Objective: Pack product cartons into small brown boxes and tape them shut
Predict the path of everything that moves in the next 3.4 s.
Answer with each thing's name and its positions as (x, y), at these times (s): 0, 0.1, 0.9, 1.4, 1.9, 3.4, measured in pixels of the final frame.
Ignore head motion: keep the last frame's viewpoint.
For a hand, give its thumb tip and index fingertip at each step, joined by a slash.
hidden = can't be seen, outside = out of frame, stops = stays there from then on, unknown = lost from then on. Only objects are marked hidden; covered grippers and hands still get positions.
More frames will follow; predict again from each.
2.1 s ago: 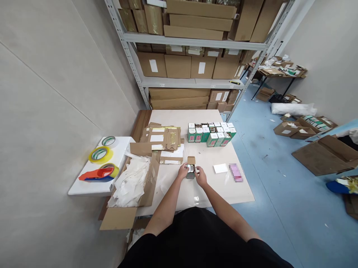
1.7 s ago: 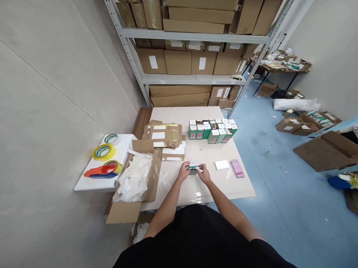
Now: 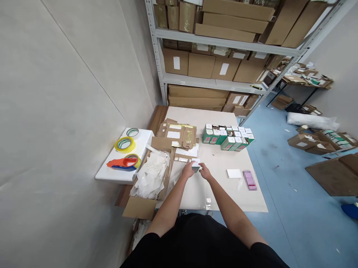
orange and blue tape dispenser: (125, 163) (125, 163) (127, 165) (130, 161) (178, 155) (244, 195)
left hand: (195, 170)/(195, 162) (194, 168)/(194, 160) (126, 178)/(123, 172) (101, 198)/(98, 193) (142, 168)/(138, 162) (227, 172)/(221, 167)
right hand: (200, 171)/(198, 165) (201, 171)/(199, 164) (140, 169)/(136, 163) (135, 168)/(134, 166) (180, 161)/(179, 159) (242, 201)/(241, 198)

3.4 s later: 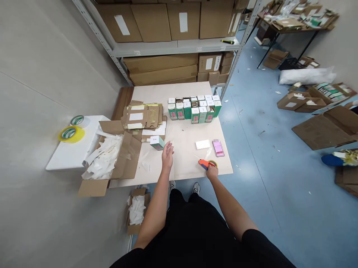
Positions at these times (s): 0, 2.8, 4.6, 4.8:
small brown cardboard box: (143, 116) (135, 109) (172, 158) (172, 158)
left hand: (171, 146)/(170, 141) (122, 109)/(123, 109) (158, 164)/(153, 156) (160, 164)/(156, 156)

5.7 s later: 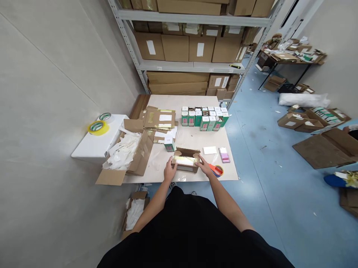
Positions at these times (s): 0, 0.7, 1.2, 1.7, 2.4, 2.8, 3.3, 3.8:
left hand: (178, 164)/(172, 157) (180, 161)/(180, 156) (182, 163)/(178, 156) (183, 160)/(179, 152) (182, 166)/(177, 158) stops
right hand: (197, 164)/(198, 156) (197, 163)/(197, 156) (193, 165)/(196, 157) (193, 162)/(197, 153) (191, 167)/(194, 159) (202, 161)/(204, 153) (211, 172)/(213, 169) (217, 171)/(216, 168)

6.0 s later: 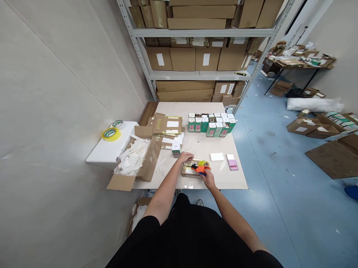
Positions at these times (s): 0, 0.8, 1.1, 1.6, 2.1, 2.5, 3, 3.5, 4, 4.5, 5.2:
orange and blue tape dispenser: (201, 168) (201, 165) (197, 168) (195, 166) (195, 165) (195, 165) (200, 166) (224, 167) (222, 166) (214, 170) (224, 174)
left hand: (195, 156)/(193, 156) (184, 154)/(183, 155) (179, 163)/(178, 163) (179, 165)/(178, 166) (183, 167)/(180, 164) (185, 177)/(190, 160) stops
right hand: (201, 174)/(202, 173) (204, 165)/(204, 164) (197, 166)/(200, 166) (195, 164)/(198, 165) (195, 164)/(199, 165) (195, 164)/(199, 165) (201, 165)/(205, 165) (223, 167)/(228, 167) (221, 166)/(224, 164) (211, 168)/(213, 168) (220, 173)/(221, 172)

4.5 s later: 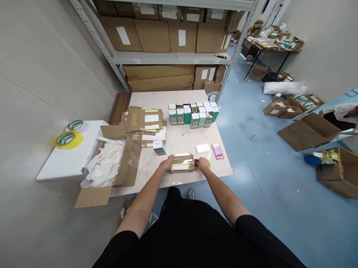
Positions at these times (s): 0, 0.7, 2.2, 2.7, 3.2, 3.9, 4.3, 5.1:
orange and blue tape dispenser: (201, 163) (211, 166) stops
left hand: (173, 173)/(175, 157) (173, 174)/(175, 156) (175, 163)/(171, 158) (176, 163)/(172, 156) (172, 171)/(172, 164) (183, 171)/(184, 165) (179, 173)/(177, 165) (179, 170)/(179, 169)
right hand: (198, 162)/(200, 161) (208, 166)/(208, 164) (196, 160)/(196, 157) (193, 155)/(195, 154) unknown

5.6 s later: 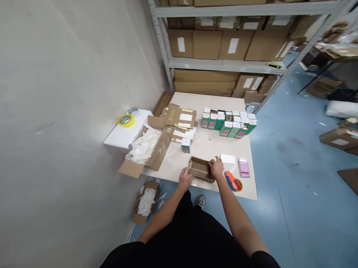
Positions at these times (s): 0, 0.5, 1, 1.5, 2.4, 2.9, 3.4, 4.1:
green and white product carton: (186, 145) (186, 145) (186, 145) (186, 145) (186, 145) (186, 145) (186, 145) (178, 143)
small brown cardboard box: (201, 170) (176, 172) (167, 176) (168, 174) (193, 162) (208, 161) (204, 164) (204, 164)
bunch of white packing paper: hidden hidden hidden (146, 132) (196, 152) (207, 163) (203, 163) (199, 162)
left hand: (194, 176)/(195, 176) (172, 184)/(173, 185) (162, 189)/(163, 188) (161, 187)/(162, 187) (188, 173)/(189, 172) (199, 171)/(201, 169) (186, 158)/(189, 154) (175, 143)/(172, 138)
right hand: (210, 163)/(209, 162) (178, 159)/(177, 151) (152, 144)/(150, 138) (149, 137)/(150, 138) (198, 159)/(194, 157) (209, 168)/(210, 160) (196, 153)/(197, 149) (179, 147)/(179, 145)

